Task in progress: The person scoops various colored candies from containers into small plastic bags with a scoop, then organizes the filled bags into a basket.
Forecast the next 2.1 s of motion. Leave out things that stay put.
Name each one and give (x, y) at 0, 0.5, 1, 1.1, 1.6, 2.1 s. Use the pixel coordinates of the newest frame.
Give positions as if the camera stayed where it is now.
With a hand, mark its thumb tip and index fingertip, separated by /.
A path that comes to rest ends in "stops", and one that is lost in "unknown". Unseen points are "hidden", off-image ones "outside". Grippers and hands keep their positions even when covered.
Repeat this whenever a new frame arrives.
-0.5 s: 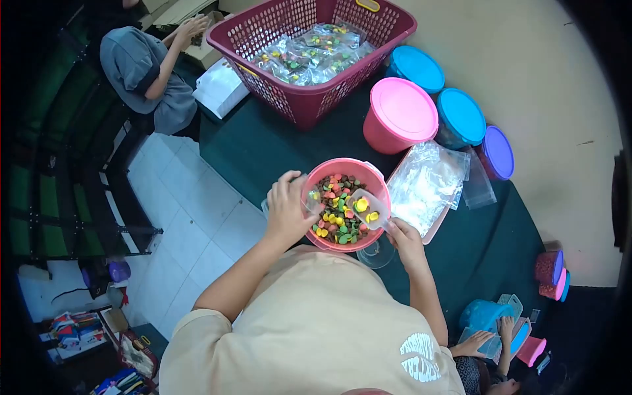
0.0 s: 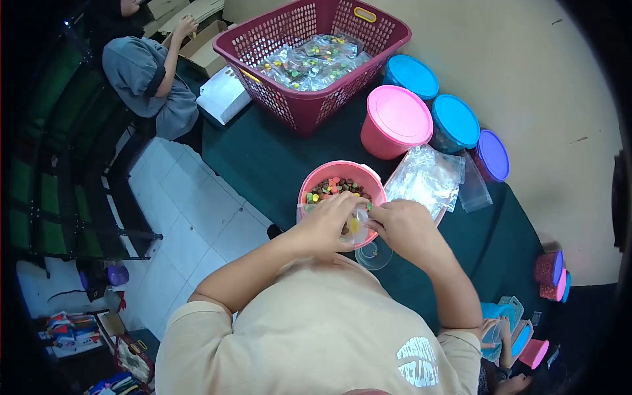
translucent plastic scoop: (361, 217) (359, 220) (349, 221) (336, 225) (354, 190) (364, 219)
small clear plastic candy bag: (341, 223) (324, 234) (287, 230) (289, 231) (303, 221) (302, 219)
open pink tub of colored candies: (342, 200) (342, 200) (342, 200) (342, 200) (354, 215) (352, 215)
left hand: (352, 241)/(366, 199) (339, 242)/(353, 209) (307, 210)/(294, 189) (311, 211)/(297, 192) (323, 218)/(320, 193) (321, 213)/(317, 186)
right hand: (373, 224)/(380, 220) (392, 223)/(394, 220) (360, 214)/(366, 212) (352, 220)/(357, 217) (373, 203)/(374, 196) (394, 233)/(383, 220)

